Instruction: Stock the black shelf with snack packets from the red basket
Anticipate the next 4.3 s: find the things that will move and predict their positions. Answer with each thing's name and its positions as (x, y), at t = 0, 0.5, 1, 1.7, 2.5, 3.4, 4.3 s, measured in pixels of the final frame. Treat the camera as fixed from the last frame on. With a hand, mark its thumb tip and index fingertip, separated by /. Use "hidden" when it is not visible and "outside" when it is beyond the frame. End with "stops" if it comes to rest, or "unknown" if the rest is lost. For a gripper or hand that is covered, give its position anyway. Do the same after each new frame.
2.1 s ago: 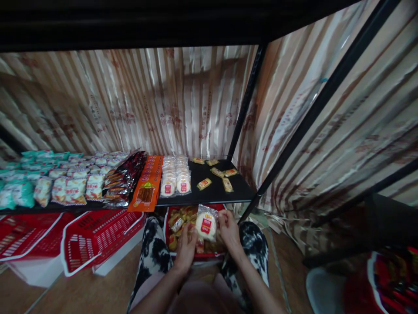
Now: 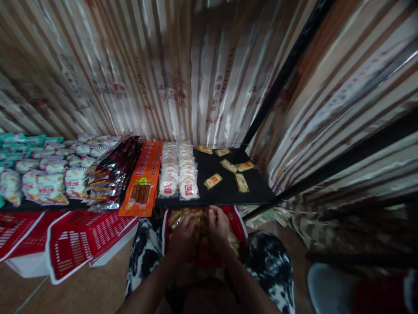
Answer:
round white rice cracker packet: hidden (223, 217) (214, 224) (193, 224) (189, 200) (189, 190) (188, 191)
left hand: (193, 225)/(198, 218) (207, 253)/(212, 247) unknown
right hand: (213, 210)/(210, 206) (220, 216)/(220, 216) (220, 220)/(218, 224) (201, 227)/(203, 222) (194, 197)/(194, 195) (193, 194)/(197, 186) (224, 231)/(223, 233)

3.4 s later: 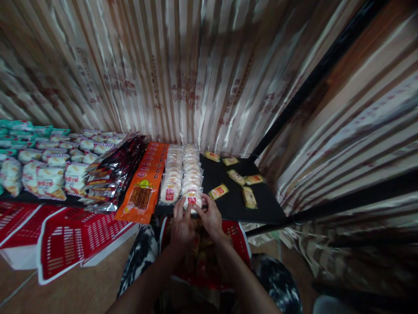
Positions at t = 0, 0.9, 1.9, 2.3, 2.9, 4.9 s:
round white rice cracker packet: hidden hidden (212, 269) (192, 253) (169, 215) (169, 201)
left hand: (188, 220)/(194, 205) (200, 265)/(207, 258) (205, 267)/(205, 259) (184, 254)/(183, 243) (169, 242)/(169, 218) (212, 286)/(221, 280)
right hand: (196, 205)/(201, 196) (226, 249)/(224, 250) (221, 253)/(221, 251) (198, 253)/(199, 249) (176, 212)/(177, 207) (231, 269)/(221, 260)

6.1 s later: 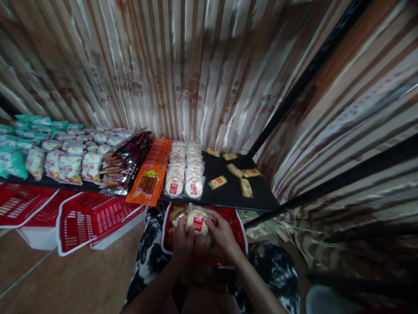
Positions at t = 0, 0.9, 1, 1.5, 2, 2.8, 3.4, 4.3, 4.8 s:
round white rice cracker packet: (198, 222) (195, 189) (196, 189) (195, 188) stops
round white rice cracker packet: (202, 244) (202, 244) (202, 244) (202, 244) (205, 239) (199, 224) (191, 224) (174, 192) (176, 191)
left hand: (192, 224)/(190, 216) (191, 203)/(193, 192) (191, 202)/(193, 191) (193, 214)/(196, 204) (196, 244)/(200, 245) (184, 232)/(186, 222) unknown
right hand: (205, 217)/(202, 213) (202, 189)/(201, 186) (202, 188)/(202, 186) (211, 199)/(209, 196) unknown

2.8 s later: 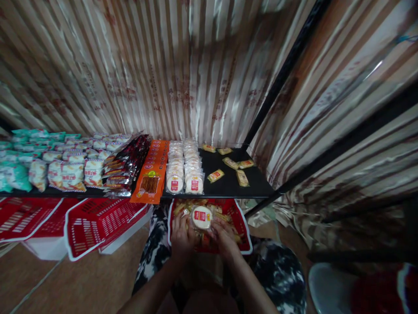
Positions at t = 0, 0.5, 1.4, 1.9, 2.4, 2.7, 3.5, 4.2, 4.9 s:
round white rice cracker packet: (202, 216) (194, 217) (175, 189) (177, 189) (180, 187) stops
right hand: (211, 221)/(213, 219) (203, 214)/(203, 210) (181, 187)/(181, 185) (190, 185)/(189, 181) (193, 178)/(200, 170) (194, 177)/(202, 169) (200, 175)/(209, 169) (205, 165)/(211, 163) (210, 174)/(211, 168)

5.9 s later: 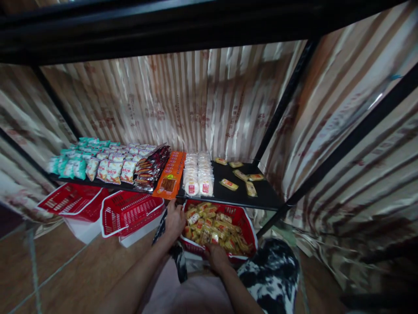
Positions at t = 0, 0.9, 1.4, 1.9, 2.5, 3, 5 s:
left hand: (181, 210)/(183, 208) (170, 212)/(172, 210) (173, 207)/(177, 206) (169, 212)/(173, 210) (170, 199)/(174, 196) (192, 189)/(185, 181) (191, 158)/(187, 159)

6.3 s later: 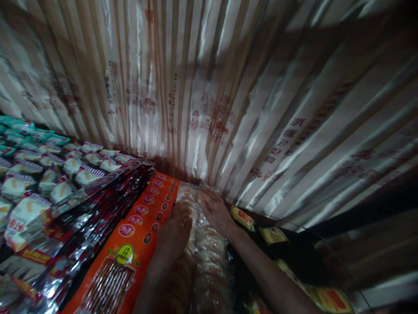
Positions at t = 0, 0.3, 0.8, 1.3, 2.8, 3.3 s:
left hand: (187, 218)/(183, 203) (183, 217)/(182, 205) (186, 220)/(179, 204) (156, 307)/(159, 270) (123, 290)/(132, 267) (176, 193)/(180, 192)
right hand: (199, 201)/(194, 193) (194, 194)/(188, 192) (203, 203)/(199, 192) outside outside (237, 240)/(222, 230)

